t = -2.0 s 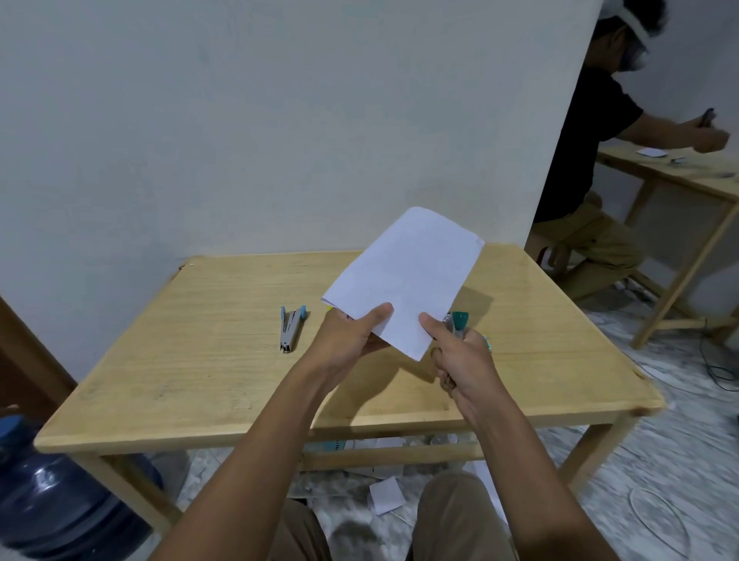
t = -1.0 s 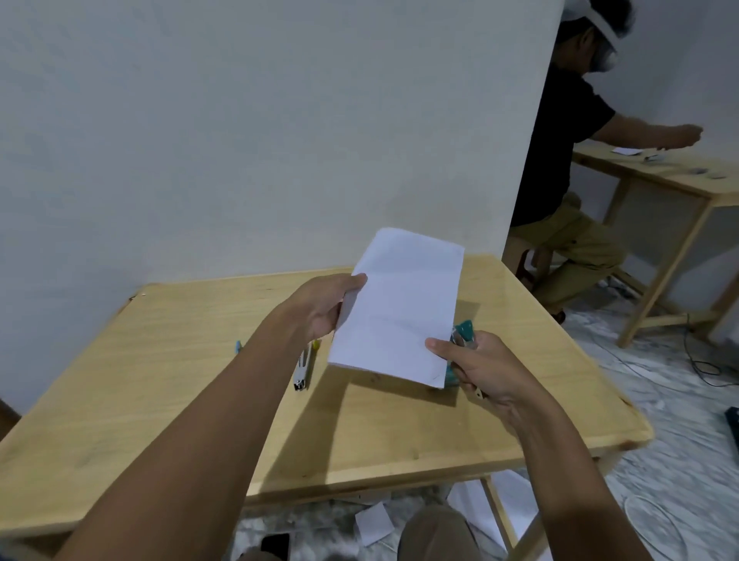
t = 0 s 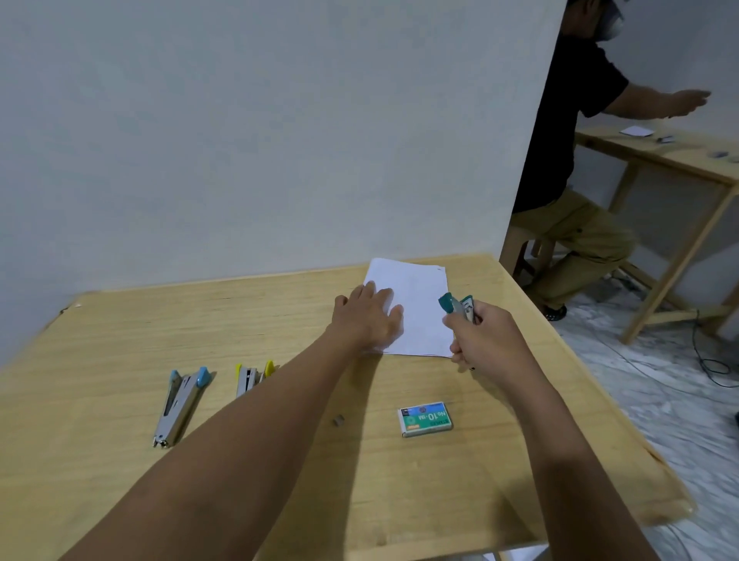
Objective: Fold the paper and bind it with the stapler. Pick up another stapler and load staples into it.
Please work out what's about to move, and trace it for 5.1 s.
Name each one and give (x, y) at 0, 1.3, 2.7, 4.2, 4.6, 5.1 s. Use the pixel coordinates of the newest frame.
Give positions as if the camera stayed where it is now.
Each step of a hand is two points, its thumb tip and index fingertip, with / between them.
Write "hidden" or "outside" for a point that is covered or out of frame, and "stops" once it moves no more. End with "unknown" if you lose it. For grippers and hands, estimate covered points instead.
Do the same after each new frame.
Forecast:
green-tipped metal stapler: (462, 317) (310, 295) (304, 300) stops
yellow-tipped metal stapler: (251, 379) (251, 379) (204, 444) (174, 524) (182, 512) (181, 511)
left hand: (395, 307)/(385, 308) (257, 336)/(247, 329) (204, 421)/(203, 424) (205, 404)/(214, 461) (194, 408)/(232, 437) (194, 405)/(229, 439)
right hand: (450, 316)/(451, 327) (293, 287)/(321, 284) (263, 375)/(257, 393) (218, 425)/(210, 416) (200, 471)/(196, 483) (178, 494)/(177, 504)

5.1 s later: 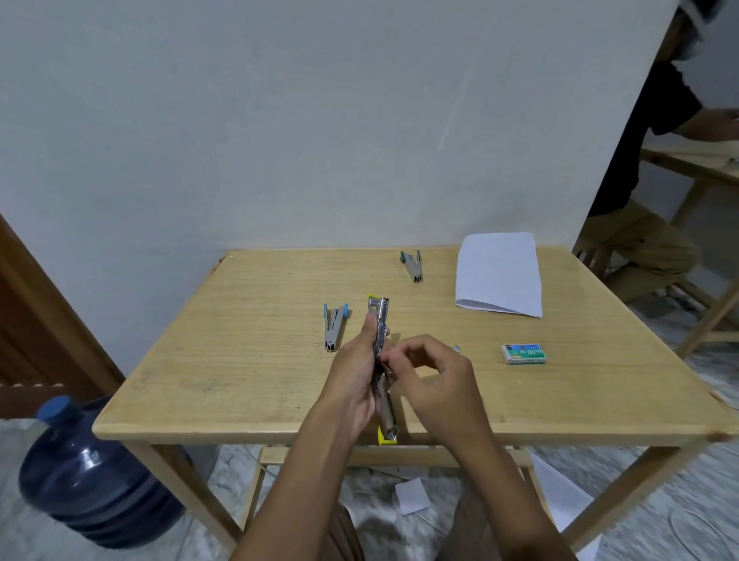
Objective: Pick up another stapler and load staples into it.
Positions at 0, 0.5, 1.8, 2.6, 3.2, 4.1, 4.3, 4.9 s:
yellow-tipped metal stapler: (381, 370) (422, 343) (397, 373) (447, 348) (450, 339) (440, 359) stops
left hand: (377, 312)/(397, 339) (423, 330)/(404, 347) (396, 318)/(407, 345) (437, 330)/(423, 355) (428, 322)/(411, 326) (506, 359)/(494, 341) (505, 360)/(494, 339) (507, 358)/(485, 343)
right hand: (391, 352)/(389, 359) (407, 345)/(397, 336) (509, 325)/(508, 325) (507, 353)/(538, 352) (518, 344)/(534, 350) (529, 355)/(524, 343) (532, 354)/(528, 342) (495, 349)/(495, 350)

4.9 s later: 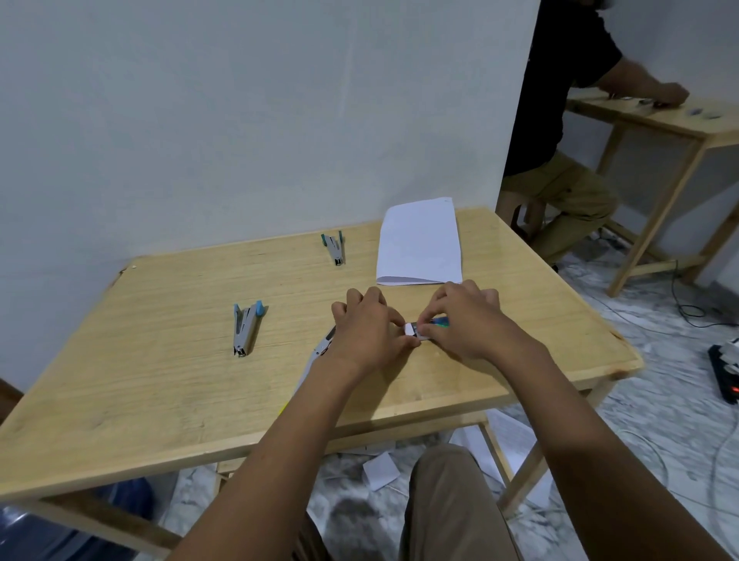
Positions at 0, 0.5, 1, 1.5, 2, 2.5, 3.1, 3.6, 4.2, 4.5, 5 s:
yellow-tipped metal stapler: (315, 356) (315, 356) (315, 356) (315, 356) (306, 365) (250, 386) (222, 421) (223, 435) (243, 419) stops
short strip of staples: hidden hidden (464, 302) (458, 306) (393, 318) (329, 322) (321, 342) (325, 355) hidden hidden hidden
left hand: (424, 332)/(405, 319) (423, 332)/(406, 320) (417, 323)/(420, 321) (429, 323)/(417, 304) (333, 327)/(322, 341) (323, 320)/(333, 346) (318, 341)/(333, 353) (321, 349)/(332, 367) (318, 351)/(337, 365) (315, 351)/(337, 363) (316, 341)/(331, 360)
right hand: (413, 324)/(415, 325) (419, 311)/(427, 320) (466, 302)/(465, 291) (459, 305)/(462, 291) (391, 316)/(388, 306) (333, 324)/(327, 315) (324, 337)/(318, 339) (325, 347)/(318, 349) (328, 356)/(320, 343) (326, 342)/(327, 327) (318, 343)/(320, 335)

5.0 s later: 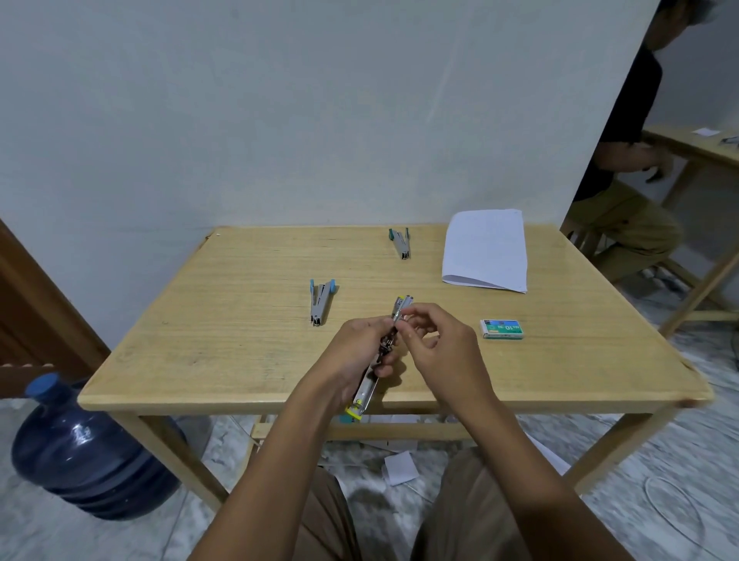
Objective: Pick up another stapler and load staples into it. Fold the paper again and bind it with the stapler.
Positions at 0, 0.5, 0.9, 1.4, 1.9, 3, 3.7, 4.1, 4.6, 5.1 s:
folded white paper: (485, 250) (485, 250) (485, 250) (485, 250) (485, 250) (485, 250) (489, 249) (488, 245) (479, 247) (423, 280)
yellow-tipped metal stapler: (380, 355) (379, 356) (380, 352) (377, 323) (402, 320) (426, 321) (588, 287) (570, 281) (552, 276) (502, 291)
left hand: (392, 322)/(406, 340) (392, 317)/(414, 331) (392, 319)/(408, 321) (378, 296)/(380, 288) (387, 317)/(407, 319) (408, 318)/(421, 323) (461, 254)/(440, 264) (451, 254)/(449, 249) (442, 267)/(446, 248) (383, 268)/(389, 274)
right hand: (398, 323)/(399, 316) (399, 321)/(391, 315) (418, 313)/(409, 303) (371, 384)/(372, 335) (421, 300)/(421, 275) (438, 288)/(418, 295) (563, 273)/(559, 294) (543, 268)/(545, 290) (534, 238)/(509, 251) (464, 278)/(460, 285)

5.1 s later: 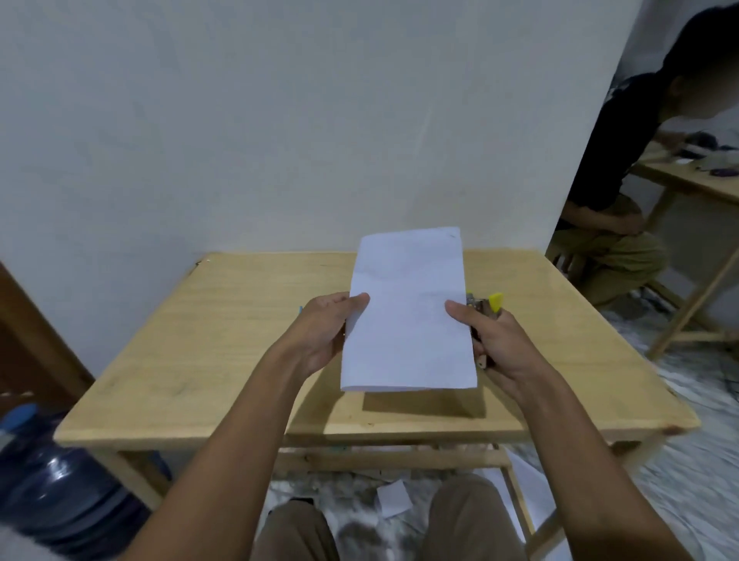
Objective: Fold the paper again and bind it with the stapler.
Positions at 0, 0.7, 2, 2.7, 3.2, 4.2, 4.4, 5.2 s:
folded white paper: (409, 310) (395, 321) (397, 342) (406, 332) (408, 339) (410, 375) (409, 378) (384, 380)
yellow-tipped metal stapler: (485, 320) (472, 321) (475, 314) (483, 314) (484, 299) (448, 310) (450, 312) (440, 317)
left hand: (370, 298)/(376, 302) (360, 310)/(356, 291) (353, 291)/(352, 317) (360, 295)/(358, 336) (372, 322)/(369, 339) (380, 312)/(344, 346) (378, 310)/(355, 346) (369, 298)/(320, 332)
right hand: (448, 307)/(445, 314) (432, 325)/(428, 308) (439, 303)/(447, 323) (452, 297)/(453, 317) (445, 288)/(459, 282) (416, 295)/(423, 327) (415, 297)/(415, 317) (404, 307)/(400, 317)

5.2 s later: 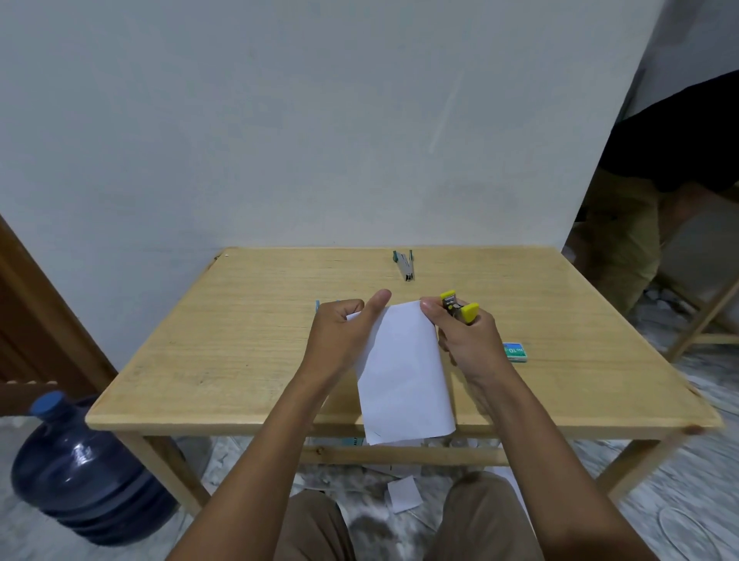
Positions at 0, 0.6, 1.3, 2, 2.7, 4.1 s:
folded white paper: (402, 371) (404, 373) (382, 376) (347, 382) (351, 390) (352, 388)
yellow-tipped metal stapler: (458, 311) (470, 308) (461, 314) (424, 334) (413, 351) (413, 340)
left hand: (389, 291)/(340, 323) (377, 303)/(361, 338) (373, 313)/(372, 328) (370, 332)/(371, 346) (383, 348)/(382, 359) (385, 343)/(384, 354)
right hand: (422, 301)/(419, 310) (426, 304)/(428, 289) (426, 316)/(427, 322) (392, 352)/(405, 331) (385, 368)/(393, 358) (387, 358)/(399, 350)

